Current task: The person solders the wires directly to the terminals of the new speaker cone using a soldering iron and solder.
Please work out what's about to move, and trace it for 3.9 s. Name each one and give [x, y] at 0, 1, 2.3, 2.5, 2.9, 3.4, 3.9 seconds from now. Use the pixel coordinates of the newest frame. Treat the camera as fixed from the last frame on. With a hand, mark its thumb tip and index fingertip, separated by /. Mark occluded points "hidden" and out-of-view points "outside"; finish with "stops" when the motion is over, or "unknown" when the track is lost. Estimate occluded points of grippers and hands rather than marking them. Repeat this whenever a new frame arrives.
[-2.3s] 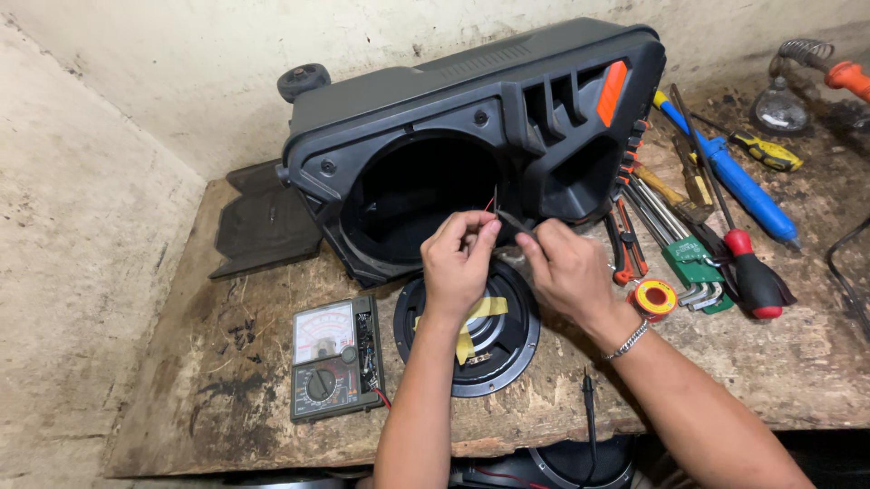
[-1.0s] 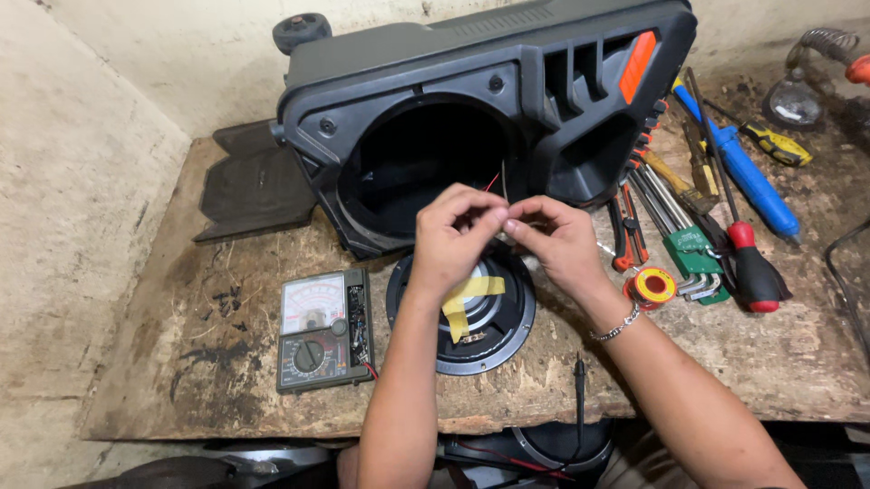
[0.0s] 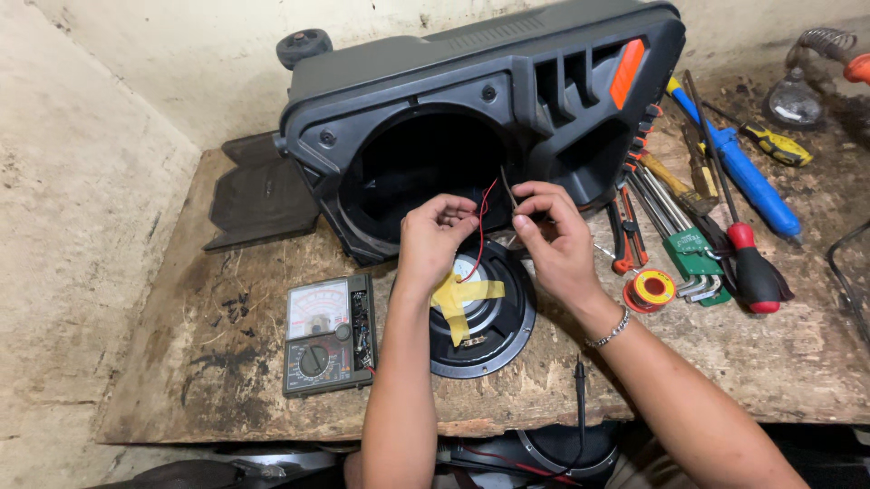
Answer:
left hand: [477, 222]/[475, 206] [498, 205]/[496, 196] [500, 212]/[501, 206] stops

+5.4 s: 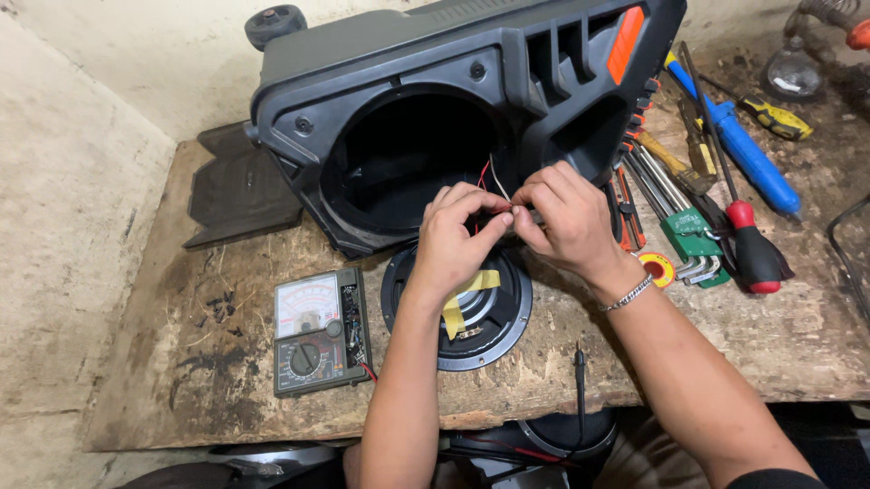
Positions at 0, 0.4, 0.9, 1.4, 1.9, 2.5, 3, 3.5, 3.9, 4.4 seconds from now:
red and black speaker wires: [495, 190] [486, 190] stops
left hand: [507, 219]/[507, 208] [502, 210]/[505, 205] stops
right hand: [512, 203]/[520, 203] [516, 205]/[517, 208] [515, 209]/[513, 212] [505, 204]/[504, 195] [514, 199]/[514, 214] [508, 203]/[506, 208] [516, 201]/[513, 192] [515, 197]/[514, 207] [522, 196]/[519, 219] [505, 203]/[504, 208]

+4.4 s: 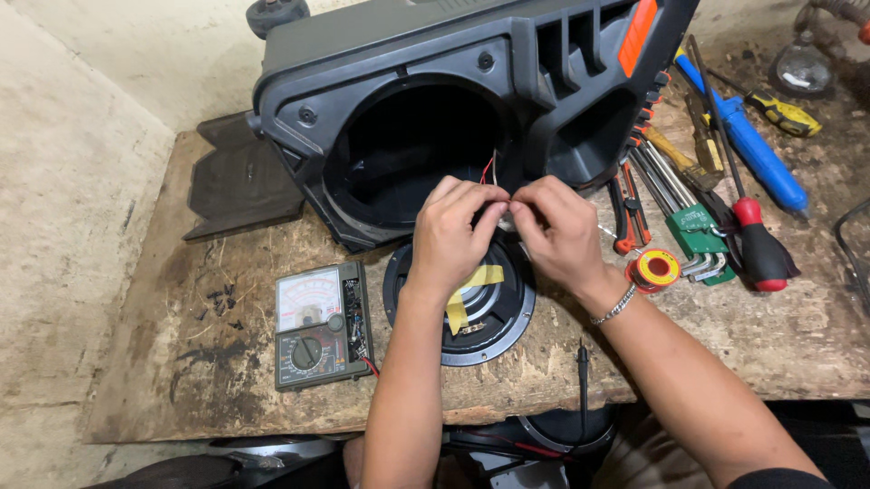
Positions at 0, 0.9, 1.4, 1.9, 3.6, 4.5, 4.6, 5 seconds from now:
orange solder spool: [655, 270] [656, 281] [498, 231] [511, 237] [409, 196] [403, 214] [406, 215] [412, 213]
orange soldering iron: [865, 33] [865, 33] [865, 33] [865, 33] hidden [865, 248] [737, 227] [611, 206]
red and black speaker wires: [491, 183] [473, 195] stops
left hand: [504, 203]/[509, 197] [467, 240]/[449, 182] [507, 245]/[502, 189] [528, 263]/[505, 211] [421, 204]/[414, 187] [417, 220]/[405, 199] [420, 223]/[410, 202] [424, 226]/[419, 204]
right hand: [511, 199]/[510, 204] [641, 277]/[652, 260] [496, 263]/[512, 230] [517, 257]/[531, 220] unknown

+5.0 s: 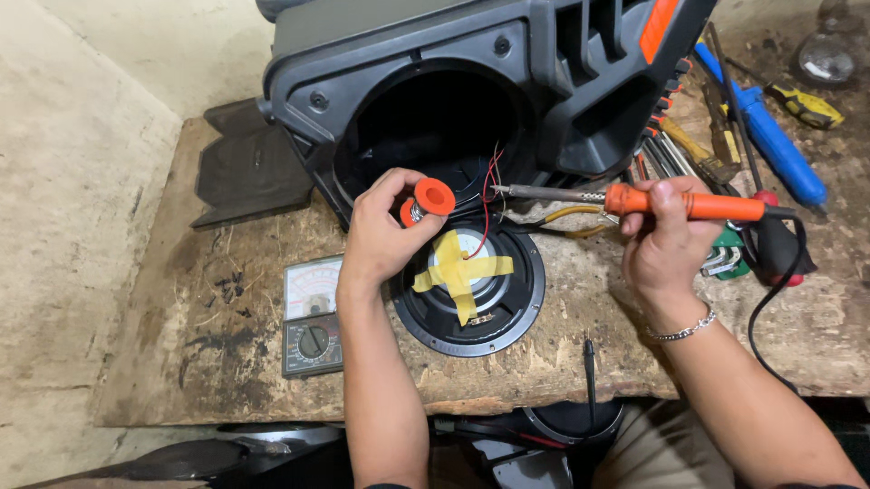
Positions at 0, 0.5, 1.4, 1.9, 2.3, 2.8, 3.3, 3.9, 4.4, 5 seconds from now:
orange soldering iron: [631, 200] [615, 202] stops
right hand: [659, 184]/[652, 194] [642, 187]/[631, 197] [638, 189]/[628, 196] [637, 189]/[627, 197] [637, 189]/[628, 195] [639, 189]/[628, 196] [637, 189]/[626, 196] [647, 190]/[631, 195] [647, 192]/[634, 194] [642, 187]/[630, 194]

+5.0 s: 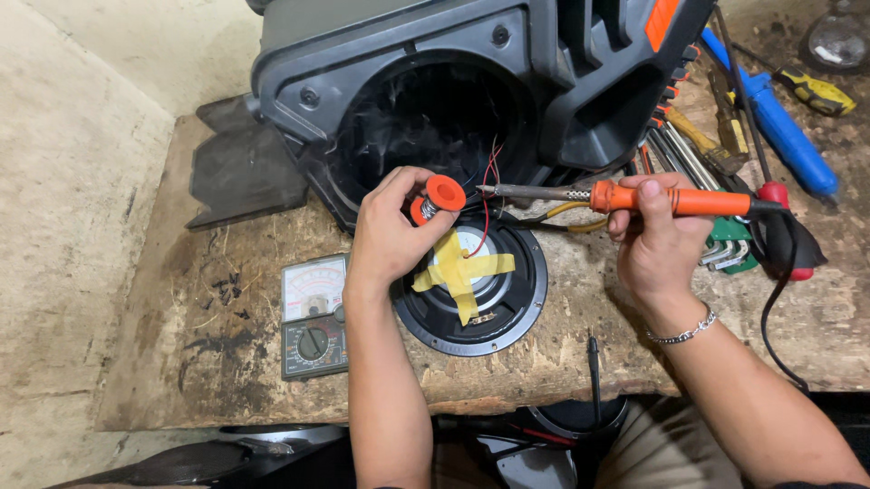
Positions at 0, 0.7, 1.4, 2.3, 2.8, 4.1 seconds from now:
orange solder spool: [438, 200] [439, 198] [441, 198] [433, 192] [431, 191] [333, 321]
orange soldering iron: [616, 197] [610, 199] [611, 199] [618, 198] [621, 195] [663, 198]
left hand: [448, 212]/[440, 190] [448, 211]/[439, 192] [451, 211]/[441, 190] [445, 202]/[431, 184] [443, 201]/[429, 181] [495, 313]/[457, 258]
right hand: [648, 180]/[635, 187] [642, 181]/[628, 188] [643, 181]/[629, 187] [658, 196]/[639, 189] [659, 193]/[643, 188] [709, 184]/[676, 179]

